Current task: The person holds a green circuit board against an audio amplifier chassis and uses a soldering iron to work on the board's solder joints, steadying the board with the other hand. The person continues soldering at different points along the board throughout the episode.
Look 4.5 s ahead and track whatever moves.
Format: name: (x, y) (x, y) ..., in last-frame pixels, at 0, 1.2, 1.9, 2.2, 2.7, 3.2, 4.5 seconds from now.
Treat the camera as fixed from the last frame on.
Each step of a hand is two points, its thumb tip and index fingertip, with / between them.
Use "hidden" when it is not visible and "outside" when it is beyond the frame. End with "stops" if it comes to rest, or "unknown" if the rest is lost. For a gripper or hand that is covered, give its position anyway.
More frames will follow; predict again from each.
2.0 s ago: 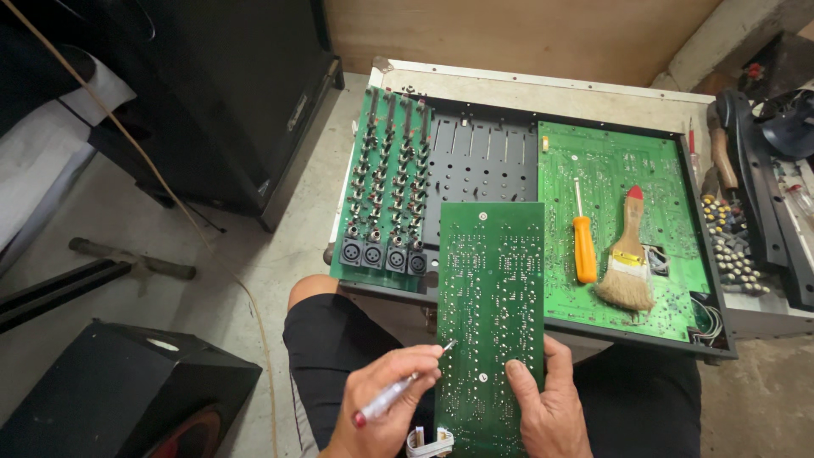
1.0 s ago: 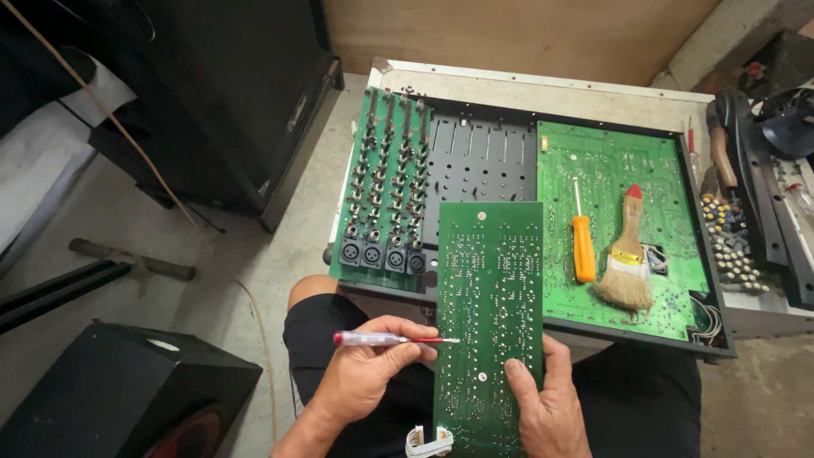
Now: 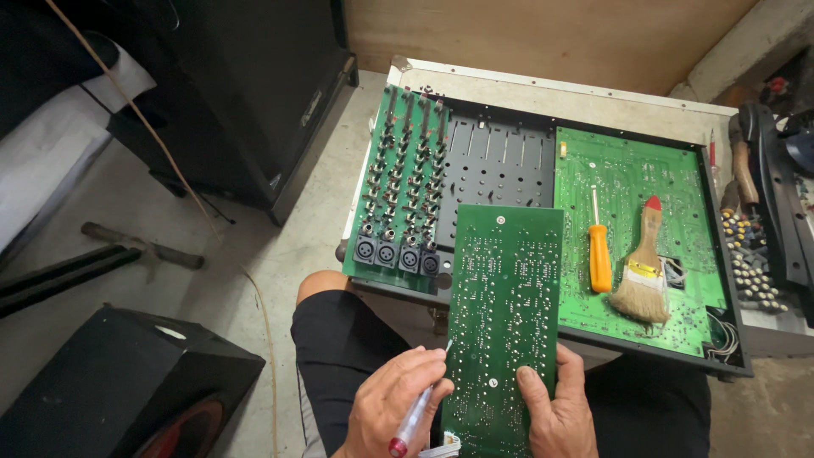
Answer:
clear tester screwdriver with red cap: (422, 401) (431, 403) (436, 395) (437, 396) (432, 389) (416, 369) (440, 389)
left hand: (448, 382)/(438, 366) (454, 378)/(441, 368) (458, 371)/(450, 354) (457, 373)/(451, 357) (455, 363)/(448, 350) (441, 346)/(427, 332) (463, 360)/(450, 345)

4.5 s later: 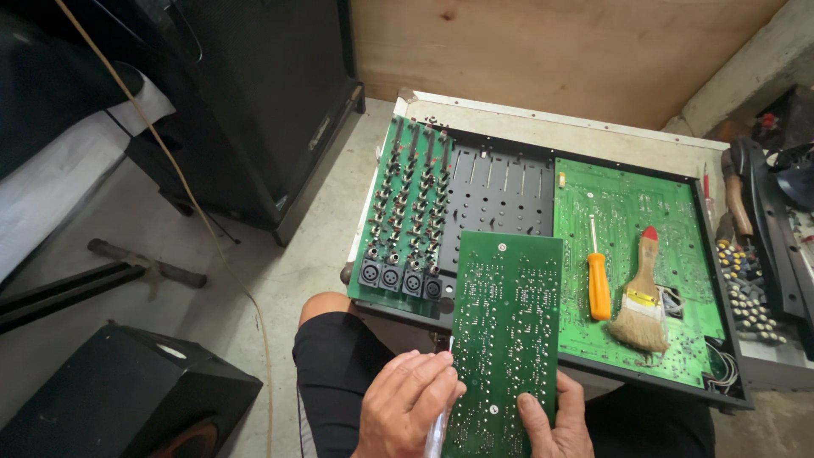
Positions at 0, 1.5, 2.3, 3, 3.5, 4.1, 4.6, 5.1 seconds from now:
clear tester screwdriver with red cap: (440, 415) (443, 414) (447, 410) (447, 399) (447, 400) (437, 397) (446, 400) (445, 397)
left hand: (463, 386)/(451, 369) (465, 390)/(455, 373) (468, 385)/(458, 369) (470, 373)/(461, 357) stops

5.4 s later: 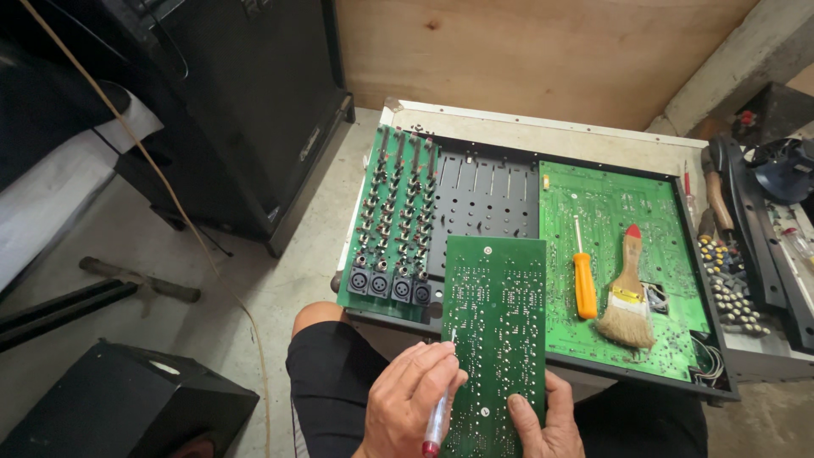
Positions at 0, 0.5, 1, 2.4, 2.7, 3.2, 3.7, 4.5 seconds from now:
clear tester screwdriver with red cap: (440, 401) (439, 398) (440, 380) (443, 380) (445, 376) (434, 374) (441, 384) (457, 382)
left hand: (463, 375)/(452, 359) (460, 368)/(449, 355) (462, 352)/(450, 340) (463, 359)/(454, 343) (466, 356)/(456, 337) (460, 349)/(446, 333) (464, 361)/(452, 346) (474, 363)/(467, 342)

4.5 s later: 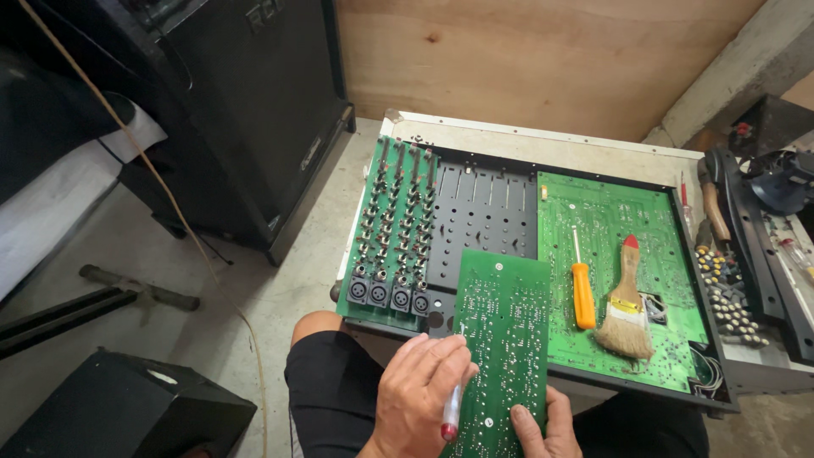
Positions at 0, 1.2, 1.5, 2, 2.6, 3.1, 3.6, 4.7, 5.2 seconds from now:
clear tester screwdriver with red cap: (455, 392) (448, 398) (452, 400) (455, 411) (460, 408) (463, 400) (463, 405) (470, 397) (466, 412)
left hand: (473, 374)/(465, 352) (472, 365)/(461, 351) (473, 376)/(465, 358) (475, 382)/(464, 363) (476, 378)/(468, 359) (480, 375)/(471, 353) (481, 379)/(470, 360) (486, 374)/(477, 353) (479, 386)/(473, 368)
right hand: (519, 407)/(530, 384) (514, 411)/(527, 387) (513, 414)/(549, 380) (483, 387)/(502, 344) stops

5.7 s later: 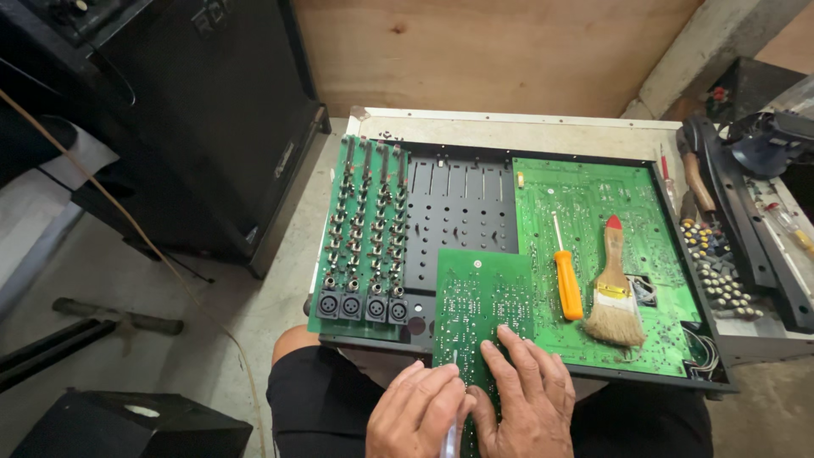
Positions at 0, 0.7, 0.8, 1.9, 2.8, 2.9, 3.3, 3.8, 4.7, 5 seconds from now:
clear tester screwdriver with red cap: (452, 425) (448, 424) (451, 424) (440, 428) (441, 424) (441, 423) (447, 421) (455, 417) (450, 398) (449, 383)
left hand: (470, 396)/(456, 380) (465, 394)/(452, 380) (468, 395)/(455, 380) (460, 402)/(447, 390) (461, 394)/(447, 380) (461, 394)/(448, 378) (463, 387)/(450, 376) (465, 386)/(454, 370) (464, 370)/(453, 351) (465, 357)/(454, 338)

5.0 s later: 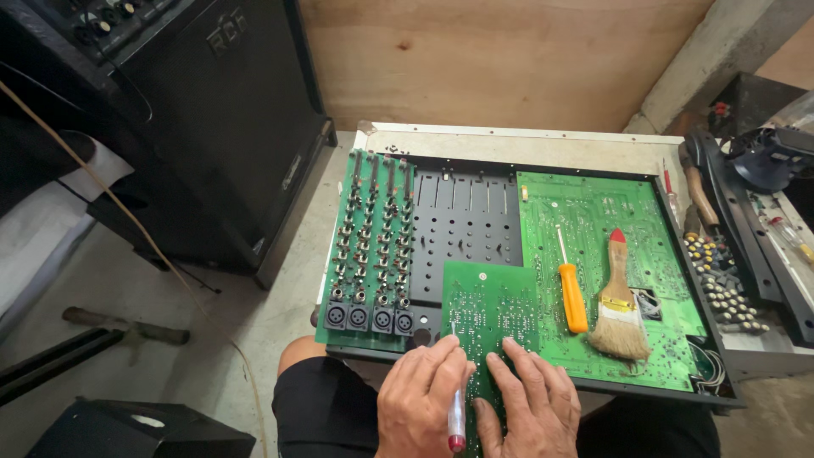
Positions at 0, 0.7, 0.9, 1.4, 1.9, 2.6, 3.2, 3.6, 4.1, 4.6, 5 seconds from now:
clear tester screwdriver with red cap: (455, 396) (455, 394) (456, 389) (460, 388) (452, 428) (440, 445) (442, 442) (447, 436) (431, 432) (451, 450) (452, 438)
left hand: (471, 370)/(460, 351) (469, 366)/(458, 350) (470, 360)/(459, 343) (470, 365)/(462, 345) (469, 394)/(456, 379) (459, 418)/(447, 404) (462, 412)/(450, 400) (464, 407)/(453, 392) (457, 403)/(442, 391) (467, 421)/(453, 410) (463, 409)/(452, 391)

